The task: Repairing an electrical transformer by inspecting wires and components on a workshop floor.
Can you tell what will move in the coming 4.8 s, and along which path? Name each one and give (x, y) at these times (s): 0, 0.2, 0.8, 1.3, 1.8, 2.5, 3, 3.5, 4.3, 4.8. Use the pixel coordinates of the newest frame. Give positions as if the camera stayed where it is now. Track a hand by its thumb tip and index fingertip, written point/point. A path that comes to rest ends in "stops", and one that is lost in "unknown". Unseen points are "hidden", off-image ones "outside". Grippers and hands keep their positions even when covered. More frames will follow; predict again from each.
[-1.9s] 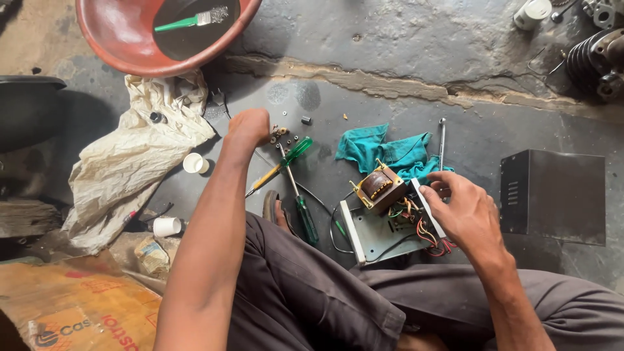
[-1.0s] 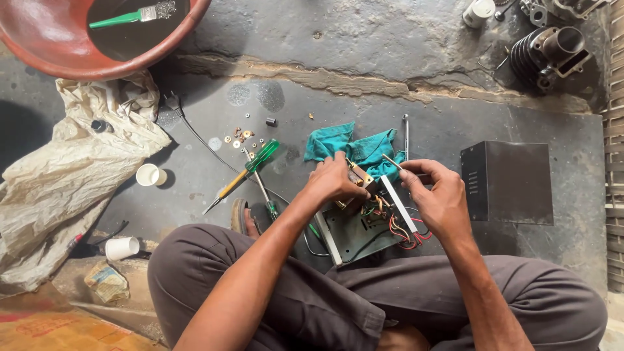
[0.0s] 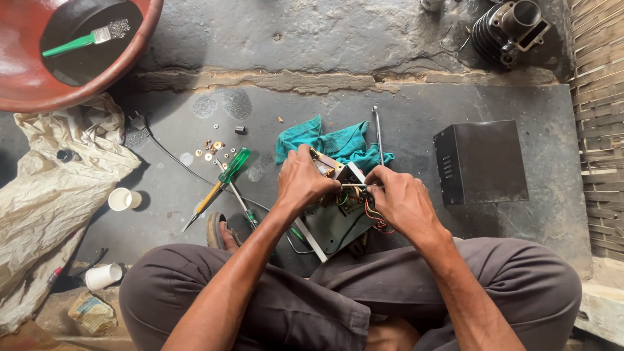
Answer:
small transformer with brown core: (325, 173) (325, 173) (336, 176) (337, 175) (333, 177) (325, 194) (326, 200) stops
long thin bolt: (355, 185) (357, 184) hidden hidden hidden (354, 179) (347, 194) (327, 215) (321, 221) (318, 223)
left hand: (339, 187)/(308, 156) (338, 187)/(305, 162) (336, 193)/(327, 149) (337, 191)/(338, 156) (336, 194)/(332, 160) (332, 209)/(323, 176) (330, 218)/(331, 184) (314, 200)/(330, 176) (322, 200)/(329, 182) (316, 198)/(327, 179)
right hand: (371, 184)/(371, 179) (373, 185)/(376, 181) (377, 184)/(381, 182) (377, 184)/(381, 182) (375, 185)/(380, 182) (372, 175)/(369, 173) (365, 185)/(358, 179) (356, 203)/(342, 184) (340, 212)/(338, 191) (333, 218)/(335, 192)

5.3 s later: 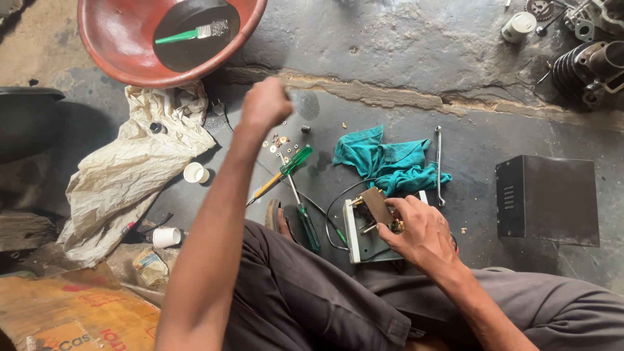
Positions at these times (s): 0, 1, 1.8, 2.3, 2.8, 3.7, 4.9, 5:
left hand: (284, 109)/(285, 105) (281, 142)/(280, 137) (366, 227)/(368, 218) (366, 238)/(366, 226) (363, 238)/(363, 226) (366, 234)/(362, 223) (361, 236)/(359, 226) (362, 238)/(358, 234)

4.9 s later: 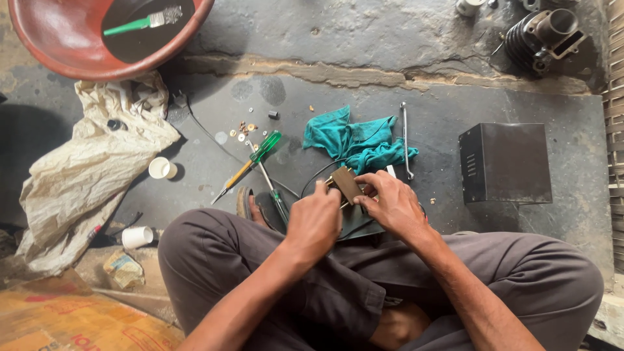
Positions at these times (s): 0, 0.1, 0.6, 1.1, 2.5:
long thin bolt: (344, 205) (347, 204) (346, 204) (344, 201) (343, 192)
right hand: (355, 200)/(358, 180) (355, 200)/(358, 180) (359, 198)/(361, 179) (368, 196)/(366, 188) (362, 190)/(365, 185)

